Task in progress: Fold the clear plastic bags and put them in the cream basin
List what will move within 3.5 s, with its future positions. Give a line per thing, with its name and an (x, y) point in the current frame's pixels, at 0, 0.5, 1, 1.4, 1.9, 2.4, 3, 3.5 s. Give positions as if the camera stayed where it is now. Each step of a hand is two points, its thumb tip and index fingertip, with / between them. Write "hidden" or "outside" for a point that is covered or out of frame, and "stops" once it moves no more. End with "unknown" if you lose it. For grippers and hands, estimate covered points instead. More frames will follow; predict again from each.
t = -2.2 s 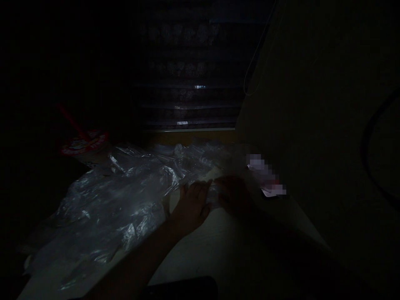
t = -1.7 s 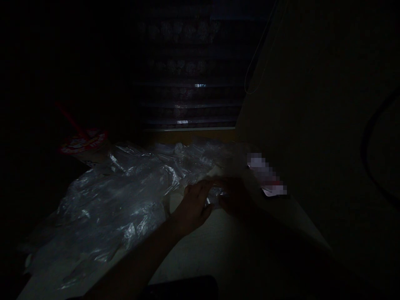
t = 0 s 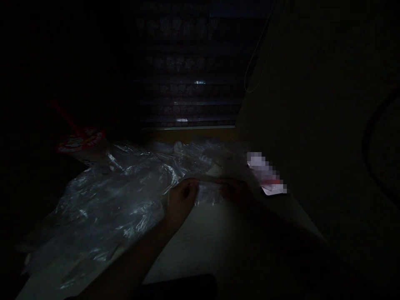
small folded clear plastic bag: (209, 192) (213, 183) (215, 189) (213, 191) stops
left hand: (197, 184)/(199, 185) (204, 195)/(210, 191) (205, 196)/(208, 188) (211, 202)/(208, 185) (210, 206)/(208, 185) unknown
right hand: (220, 190)/(216, 184) (230, 185)/(223, 183) (230, 183)/(223, 183) (223, 193)/(214, 182) (209, 207)/(207, 186) (210, 205)/(209, 184) (210, 205)/(209, 184) (212, 203)/(215, 183)

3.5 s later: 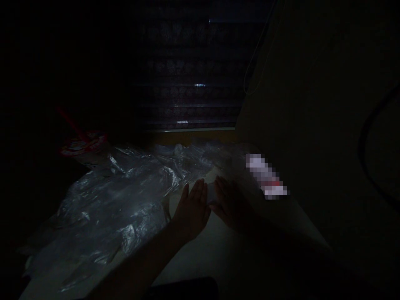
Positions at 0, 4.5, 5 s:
cream plastic basin: hidden (154, 102) (204, 116)
left hand: (210, 207)/(208, 187) outside (173, 111)/(172, 106)
right hand: (212, 205)/(215, 185) (230, 111)/(220, 119) (238, 118)/(235, 108)

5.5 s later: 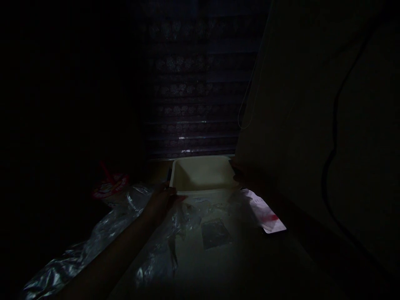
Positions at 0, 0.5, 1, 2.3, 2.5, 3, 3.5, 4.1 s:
small folded clear plastic bag: (216, 233) (216, 233) (217, 238) (200, 186) (196, 173) (196, 179) (195, 184) hidden
clear plastic bag: (197, 210) (197, 210) (197, 210) (197, 210) (197, 210) (197, 210) (197, 210) (169, 234)
left hand: (177, 192)/(178, 185) (170, 214)/(169, 205) (207, 246)/(212, 235) (190, 178)/(188, 177) (186, 168)/(184, 165) (178, 166)/(181, 163) (176, 166)/(178, 163) (145, 180)/(151, 176)
right hand: (234, 178)/(229, 164) (237, 200)/(230, 193) (223, 233)/(217, 224) (207, 180)/(216, 185) (202, 169)/(210, 171) unknown

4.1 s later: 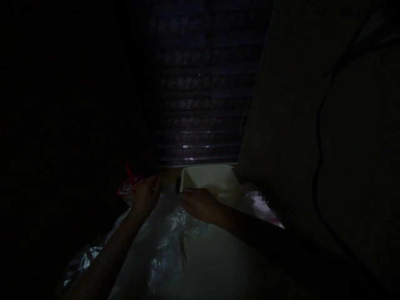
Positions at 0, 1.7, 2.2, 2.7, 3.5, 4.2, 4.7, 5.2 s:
clear plastic bag: (188, 218) (216, 233) (219, 246) (218, 248) (222, 248) (218, 253) stops
left hand: (164, 179)/(166, 177) (207, 215)/(214, 202) unknown
right hand: (185, 203)/(180, 201) (231, 231)/(227, 223) (257, 239)/(250, 230) (255, 250)/(248, 240) (238, 261)/(232, 248) (230, 259)/(218, 238) (232, 245)/(221, 237) (231, 243)/(222, 232)

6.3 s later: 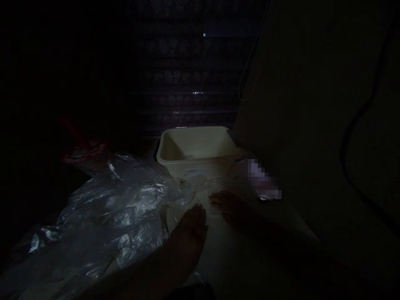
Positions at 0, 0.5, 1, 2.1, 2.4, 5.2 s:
clear plastic bag: (206, 219) (208, 223) (208, 223) (208, 222) (210, 223) (218, 228)
left hand: (204, 232)/(207, 212) (207, 235)/(201, 205) (211, 232)/(203, 203) (209, 242)/(200, 209) (208, 240)/(205, 208) (224, 277)/(228, 240)
right hand: (224, 211)/(210, 206) (217, 231)/(210, 205) (217, 238)/(209, 203) (230, 203)/(225, 194) (254, 212)/(248, 205) (255, 245)/(250, 228)

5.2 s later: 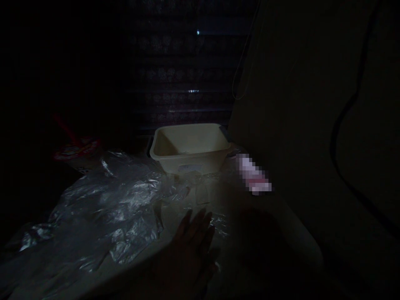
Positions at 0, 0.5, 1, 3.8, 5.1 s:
clear plastic bag: (211, 221) (212, 221) (212, 223) (212, 215) (211, 211)
left hand: (216, 264)/(221, 231) (206, 259)/(214, 228) (207, 247)/(213, 229) (224, 243)/(228, 224) (226, 231)/(231, 215)
right hand: (247, 235)/(242, 220) (246, 246)/(240, 231) unknown

